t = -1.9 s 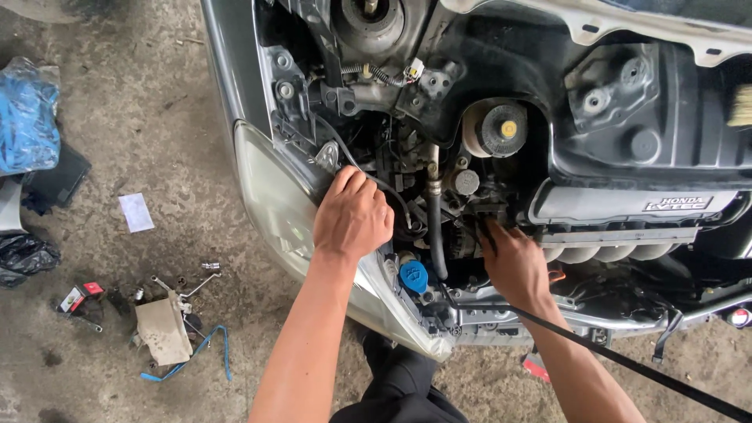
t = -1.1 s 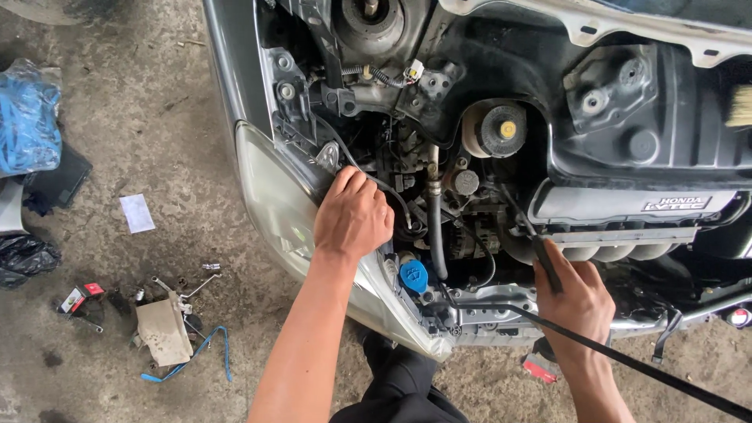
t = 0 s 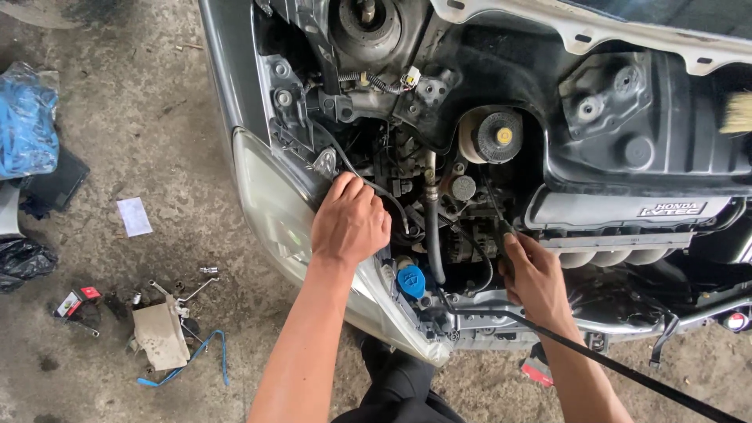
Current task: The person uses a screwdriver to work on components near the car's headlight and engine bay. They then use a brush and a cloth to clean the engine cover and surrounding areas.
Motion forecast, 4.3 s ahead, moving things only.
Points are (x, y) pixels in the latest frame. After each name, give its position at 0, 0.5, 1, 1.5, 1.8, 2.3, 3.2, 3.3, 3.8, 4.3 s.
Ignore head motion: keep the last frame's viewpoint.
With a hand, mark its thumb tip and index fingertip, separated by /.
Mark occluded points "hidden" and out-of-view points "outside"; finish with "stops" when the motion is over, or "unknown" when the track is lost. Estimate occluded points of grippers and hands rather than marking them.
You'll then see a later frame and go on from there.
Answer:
black-handled screwdriver: (510, 230) (512, 234) (479, 203) (457, 182) (449, 177) (429, 177) (425, 162) (428, 161) (437, 153) (433, 159)
left hand: (376, 208)/(369, 208) (377, 207)/(368, 209) (378, 204)/(370, 220) (376, 204)/(368, 223) (380, 206)/(370, 209) stops
right hand: (510, 238)/(502, 234) (517, 260)/(528, 234) (486, 226)/(486, 192) (468, 202)/(468, 172) (455, 195)/(453, 170) (436, 201)/(439, 176) (434, 169)/(438, 173) (438, 165)/(444, 170) (433, 170)/(451, 173) (429, 184)/(445, 168)

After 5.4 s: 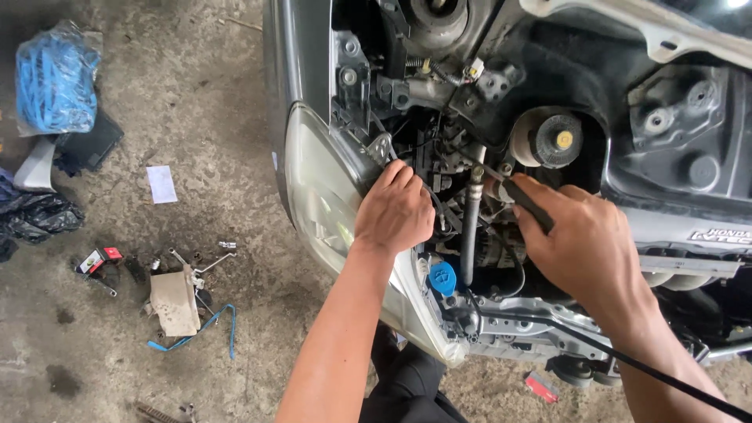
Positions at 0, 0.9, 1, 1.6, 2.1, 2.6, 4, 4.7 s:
black-handled screwdriver: (506, 183) (466, 160) (465, 163) (492, 161) (478, 159) (489, 165) (493, 206) (482, 195)
right hand: (522, 212)/(520, 172) (458, 164)/(477, 173) (459, 176)/(470, 167) (494, 187)/(482, 149) (481, 189)/(483, 150) (483, 184)/(500, 158) (498, 221)/(499, 198) (489, 211)/(498, 202)

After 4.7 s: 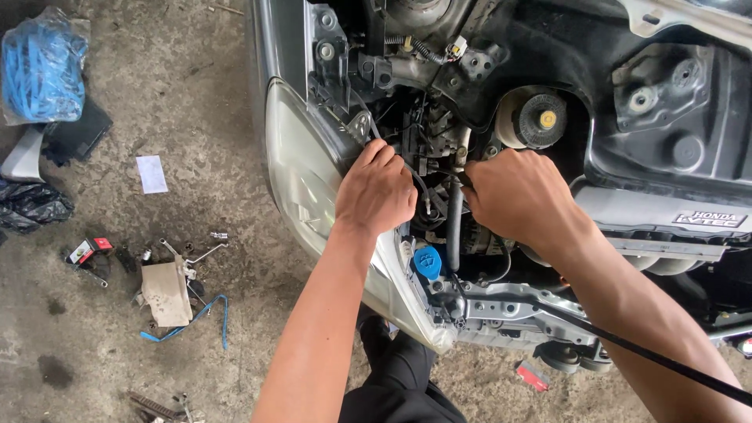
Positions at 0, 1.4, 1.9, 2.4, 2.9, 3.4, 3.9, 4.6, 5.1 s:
black-handled screwdriver: (464, 179) (535, 272) (565, 361) (659, 360) (708, 322) (736, 288) outside (747, 291) (742, 310)
left hand: (405, 177)/(392, 190) (410, 177)/(395, 179) (446, 238)/(450, 222) (626, 277)/(665, 248) (624, 259)/(635, 213) (613, 262)/(646, 214) (597, 258)/(646, 214) (614, 268)/(645, 216) (617, 271)/(644, 217)
right hand: (471, 194)/(481, 185) (539, 295)/(545, 267) (584, 385)/(558, 385) (661, 382)/(657, 370) (713, 338)/(704, 318) outside/(730, 287) outside outside/(743, 291) (749, 334)/(749, 302)

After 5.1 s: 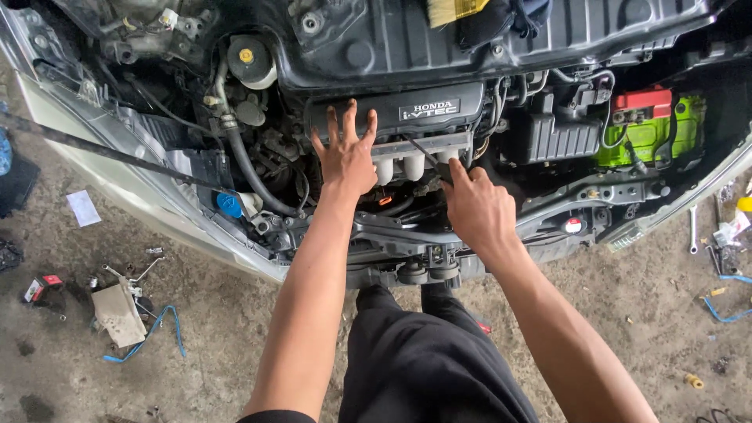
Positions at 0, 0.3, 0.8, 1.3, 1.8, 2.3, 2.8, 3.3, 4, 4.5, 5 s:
black-handled screwdriver: (442, 169) (446, 167) (472, 218) (458, 241) (452, 208) (439, 194) stops
left hand: (374, 169)/(373, 116) (373, 170)/(372, 117) (380, 182)/(372, 115) (391, 221)/(376, 213) (391, 211)/(380, 193) (387, 209)/(378, 190) (390, 207)/(380, 199) (387, 191)/(378, 208) (388, 192)/(379, 207) (390, 193)/(381, 210) (391, 195)/(383, 213)
right hand: (446, 186)/(451, 163) (450, 185)/(454, 164) (477, 235)/(481, 219) (460, 253)/(466, 244) (451, 219)/(461, 214) (440, 205)/(444, 191) (433, 207)/(444, 206) (437, 204)/(444, 198) (436, 201)/(441, 193) (438, 204)/(444, 198) (437, 208)/(438, 192)

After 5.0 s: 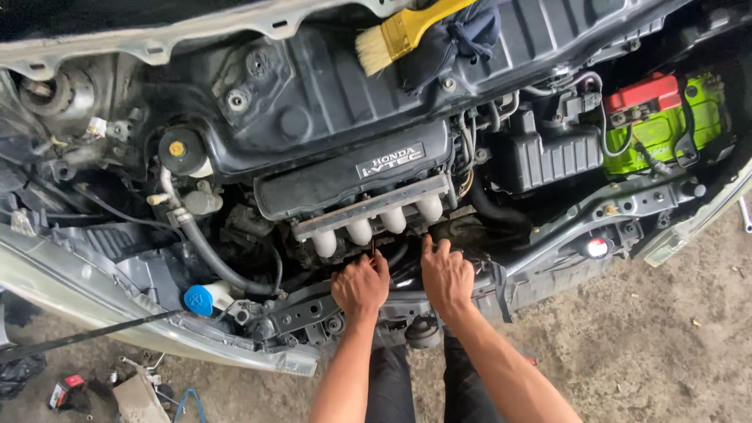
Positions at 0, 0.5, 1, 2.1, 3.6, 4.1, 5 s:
black-handled screwdriver: (428, 244) (432, 243) (438, 239) (435, 241) (433, 263) (524, 287) (502, 293)
left hand: (374, 255)/(371, 275) (377, 255)/(372, 273) (377, 256)/(372, 274) (375, 254)/(372, 269) (374, 254)/(371, 271) (379, 253)/(373, 274) (468, 284)/(440, 251)
right hand: (432, 258)/(429, 239) (442, 260)/(433, 241) (434, 256)/(441, 247) (441, 260)/(437, 240) (435, 274)/(436, 261) (530, 299)/(530, 278) (519, 312)/(503, 288)

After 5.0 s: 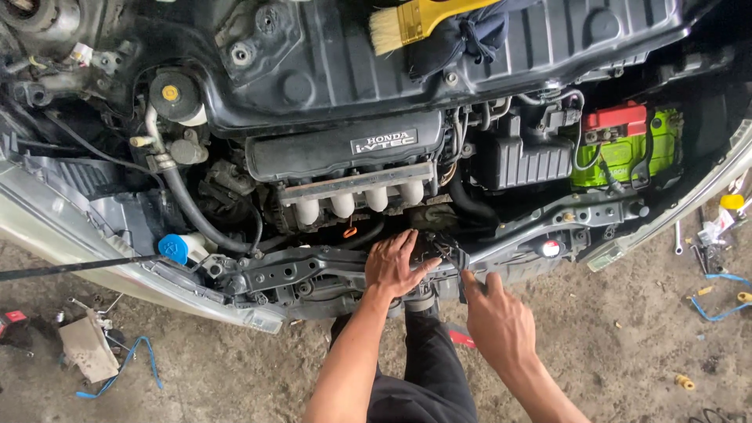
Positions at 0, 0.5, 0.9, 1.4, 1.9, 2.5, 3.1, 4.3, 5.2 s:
black-handled screwdriver: (466, 274) (471, 267) (469, 271) (488, 264) (467, 253) (455, 285) (438, 282) (461, 325) (584, 293)
left hand: (437, 263)/(415, 230) (437, 263)/(416, 231) (438, 263)/(416, 231) (439, 274)/(418, 235) (436, 277)/(413, 228) (420, 287)/(405, 234) (421, 285)/(405, 233) (415, 280)/(403, 229) (463, 250)/(439, 235)
right hand: (478, 291)/(468, 269) (499, 289)/(469, 261) (471, 287)/(472, 263) (498, 280)/(489, 260) (474, 268)/(466, 251) (466, 299)/(457, 277) (443, 296)/(450, 280) (460, 347)/(466, 320) (597, 307)/(582, 283)

